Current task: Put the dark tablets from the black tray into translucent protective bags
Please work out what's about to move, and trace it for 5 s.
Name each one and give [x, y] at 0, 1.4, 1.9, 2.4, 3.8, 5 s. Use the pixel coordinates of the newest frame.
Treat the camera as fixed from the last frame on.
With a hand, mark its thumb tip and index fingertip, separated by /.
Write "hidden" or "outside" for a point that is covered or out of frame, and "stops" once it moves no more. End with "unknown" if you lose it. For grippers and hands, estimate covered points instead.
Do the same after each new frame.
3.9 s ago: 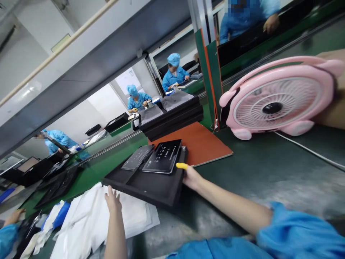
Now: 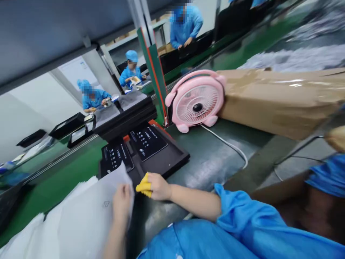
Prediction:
dark tablet: [147, 141] [149, 144] [146, 137] [138, 148] [120, 173] [125, 163]
translucent protective bag: [100, 209] [119, 199] [113, 200] [116, 202] [104, 176] [124, 165]
left hand: [130, 186]/[128, 189] [131, 179]/[133, 180] [118, 175]/[120, 183] [119, 176]/[121, 179] [137, 152]/[134, 161] [109, 161]/[108, 162]
right hand: [140, 191]/[136, 191] [133, 131]/[136, 131] [135, 128]/[136, 120] [158, 137]/[159, 136] [136, 164]/[138, 164] [144, 147]/[136, 129]

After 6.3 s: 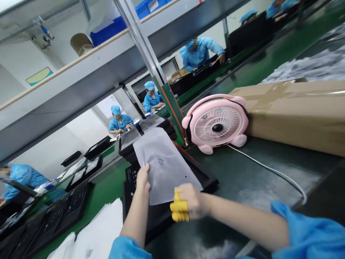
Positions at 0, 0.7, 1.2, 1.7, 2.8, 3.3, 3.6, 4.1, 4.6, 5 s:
dark tablet: [164, 167] [171, 172] stops
dark tablet: [132, 180] [132, 180] [132, 180] [144, 184] [148, 169] [155, 174] [151, 185] [141, 203] [125, 209] [128, 199]
translucent protective bag: [164, 167] [171, 173] stops
translucent protective bag: [97, 237] [97, 237] [97, 237] [81, 245] [121, 236] [127, 228] [128, 227] [101, 209] [106, 209] [119, 202]
left hand: [149, 164]/[150, 164] [116, 212]/[117, 209] [116, 223]/[113, 232] [106, 227]/[110, 232] [148, 209]/[149, 214] [145, 204]/[144, 206] [130, 199]/[128, 209] [129, 198]/[126, 212] [145, 177]/[143, 187] [118, 191]/[116, 192]
right hand: [175, 219]/[177, 212] [178, 214]/[180, 217] [138, 185]/[140, 184] [129, 169]/[135, 167] [161, 158]/[167, 155] [168, 169]/[172, 164] [165, 180]/[166, 176] [156, 195]/[158, 190] [141, 191]/[144, 190] [138, 172]/[140, 168]

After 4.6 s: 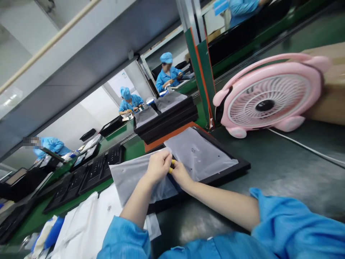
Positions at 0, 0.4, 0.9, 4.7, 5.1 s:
dark tablet: [146, 181] [150, 173] [144, 166] [201, 82] [201, 82]
translucent protective bag: [141, 181] [149, 177] [145, 168] [208, 78] [208, 78]
black tray: [103, 168] [103, 168] [103, 168] [103, 168] [130, 132]
dark tablet: [113, 158] [113, 158] [113, 158] [113, 158] [137, 123]
dark tablet: [96, 169] [96, 169] [96, 169] [96, 169] [125, 129]
left hand: [168, 154]/[164, 163] [138, 164]/[135, 166] [130, 164]/[129, 164] [183, 116]/[184, 114] [145, 147]/[143, 150]
right hand: [162, 167]/[163, 166] [160, 148]/[160, 144] [159, 115]/[162, 113] [163, 150]/[162, 151] [164, 148]/[161, 150]

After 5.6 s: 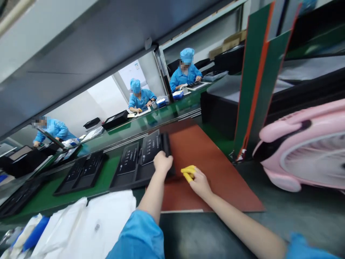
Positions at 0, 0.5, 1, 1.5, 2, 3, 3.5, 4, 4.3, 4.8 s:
black tray: [141, 161] [177, 178] [173, 171] [187, 182] stops
dark tablet: [151, 147] [191, 160] [186, 156] [200, 165] stops
dark tablet: [129, 158] [151, 171] [148, 165] [158, 174] stops
bunch of translucent protective bags: [102, 227] [102, 227] [102, 227] [102, 227] [104, 225] [162, 249] [160, 254] [163, 254] [164, 257] outside
left hand: [170, 158]/[168, 159] [158, 226]/[158, 212] [123, 214]/[112, 216] [128, 212]/[123, 212] [115, 212]/[120, 216] [173, 236]/[170, 227] outside/[184, 251] [181, 250]/[184, 244] outside/[200, 258] [185, 245]/[189, 253]
right hand: [186, 173]/[182, 173] [209, 207]/[204, 196] [195, 196]/[193, 185] [222, 212]/[219, 208] [202, 250]/[197, 247] [214, 240]/[207, 235] [209, 250]/[197, 252] outside outside [193, 149]/[187, 147]

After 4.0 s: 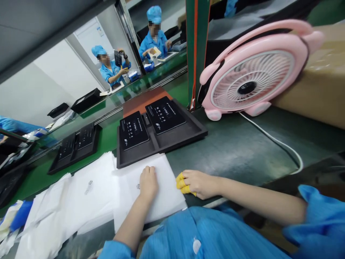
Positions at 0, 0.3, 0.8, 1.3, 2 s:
dark tablet: [165, 115] [165, 115] [165, 117] [166, 115] [181, 135]
bunch of translucent protective bags: [147, 191] [147, 192] [145, 189] [144, 180] [142, 195]
left hand: [153, 174]/[155, 171] [168, 173]/[165, 173] [155, 170]/[159, 174] [160, 171]/[161, 170] [161, 170]/[159, 172]
right hand: [185, 191]/[182, 198] [187, 175]/[181, 181] [158, 105]/[155, 106] [146, 96]/[152, 94] [208, 126]/[209, 120]

